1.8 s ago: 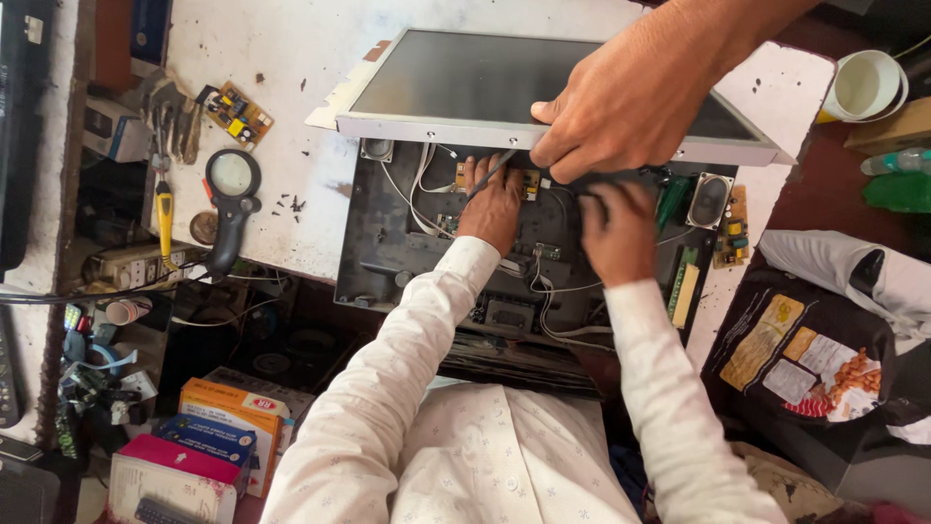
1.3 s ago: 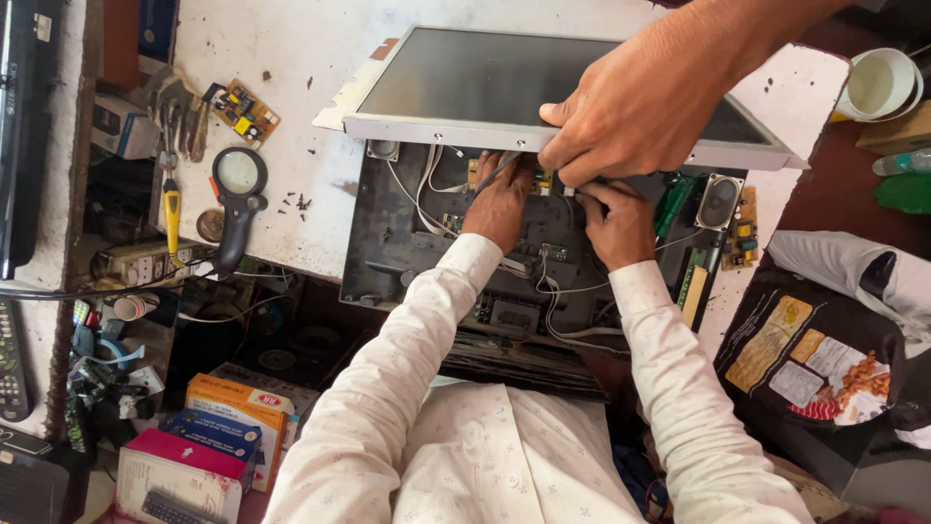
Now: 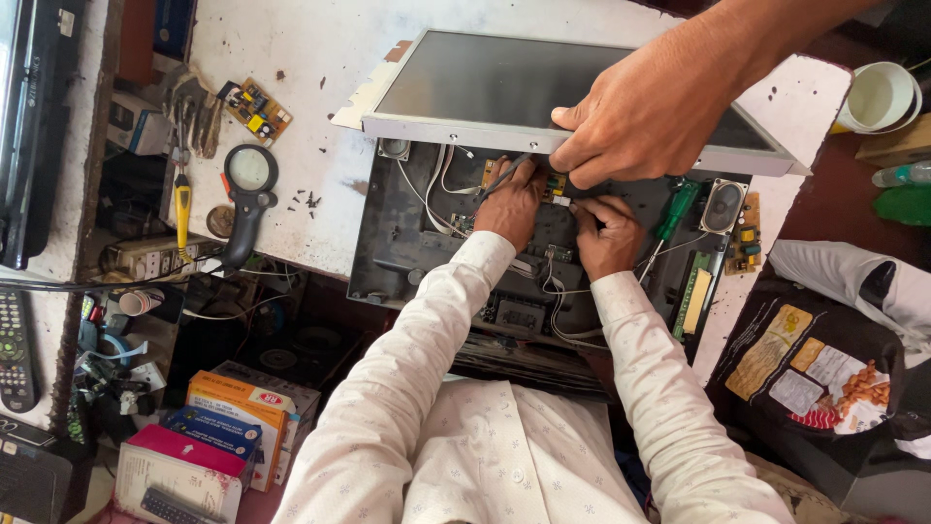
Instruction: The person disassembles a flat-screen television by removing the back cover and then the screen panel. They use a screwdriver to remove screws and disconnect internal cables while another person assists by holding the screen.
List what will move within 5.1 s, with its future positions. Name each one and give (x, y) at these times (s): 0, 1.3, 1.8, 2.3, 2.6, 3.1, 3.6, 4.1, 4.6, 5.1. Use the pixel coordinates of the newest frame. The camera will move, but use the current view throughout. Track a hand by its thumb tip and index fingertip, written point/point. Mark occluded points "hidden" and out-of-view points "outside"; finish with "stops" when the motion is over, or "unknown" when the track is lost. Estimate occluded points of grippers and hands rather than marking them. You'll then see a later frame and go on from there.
yellow power circuit board: (527, 182) (527, 182) (527, 182) (527, 182) (527, 182) (510, 188) (508, 187) (490, 181) (489, 194) (466, 192)
white connector cable: (445, 172) (445, 172) (445, 172) (445, 172) (443, 151) (434, 156) (432, 153) (441, 154) (404, 172) (418, 162)
left hand: (528, 194)/(541, 174) (533, 195)/(544, 169) (532, 212)/(550, 178) (447, 193)/(457, 162) (484, 198)/(479, 174) (472, 193)/(480, 174) (474, 191)/(479, 178) (482, 190)/(484, 173) (443, 187)/(437, 163) (477, 179)/(481, 170)
right hand: (576, 206)/(579, 199) (626, 200)/(630, 191) (602, 191)/(607, 184) (606, 191)/(615, 195) (597, 181)/(587, 179) (526, 212)/(539, 168) (521, 207)/(536, 176) (501, 193)/(490, 166) (494, 170)/(499, 170) (488, 193)/(486, 176)

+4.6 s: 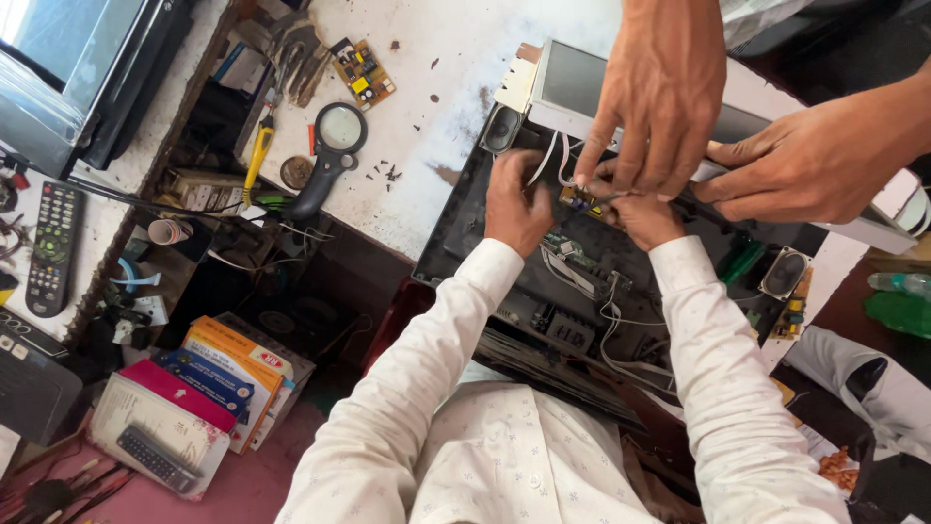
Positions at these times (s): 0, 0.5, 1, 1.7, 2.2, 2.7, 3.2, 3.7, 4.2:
yellow power circuit board: (589, 202) (574, 195) (570, 193) (564, 188) (570, 196) (568, 189) (572, 187) (596, 197) (614, 202)
left hand: (540, 186)/(542, 162) (565, 188)/(569, 181) (551, 201)/(551, 187) (554, 195)/(557, 182) (557, 201)/(558, 184) (555, 195)/(555, 182) (560, 198)/(560, 186) (571, 191)/(570, 194) (564, 184)/(571, 197)
right hand: (588, 183)/(589, 184) (578, 202)/(579, 187) (576, 189)/(578, 182) (568, 193)/(573, 189) (567, 206)/(572, 191) (572, 202)/(577, 187) (571, 208)/(570, 184) (570, 212)/(571, 187) (566, 214)/(568, 193)

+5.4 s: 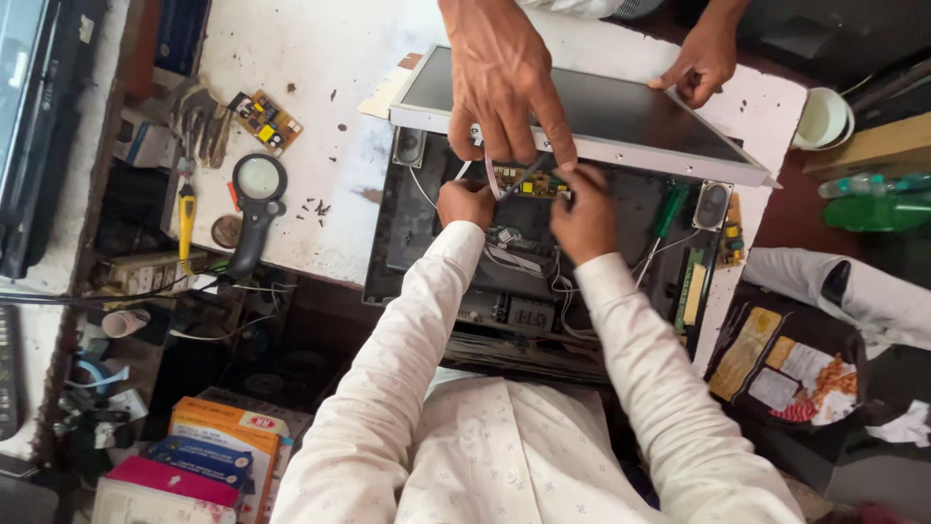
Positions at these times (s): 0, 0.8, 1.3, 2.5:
green-handled screwdriver: (663, 224) (663, 224) (663, 224) (699, 266)
left hand: (491, 185)/(484, 185) (488, 190)/(486, 178) (596, 277)/(607, 261) (565, 242)/(572, 241)
right hand: (553, 192)/(557, 166) (574, 214)/(581, 202) (676, 258)/(612, 236) (663, 258)/(681, 249)

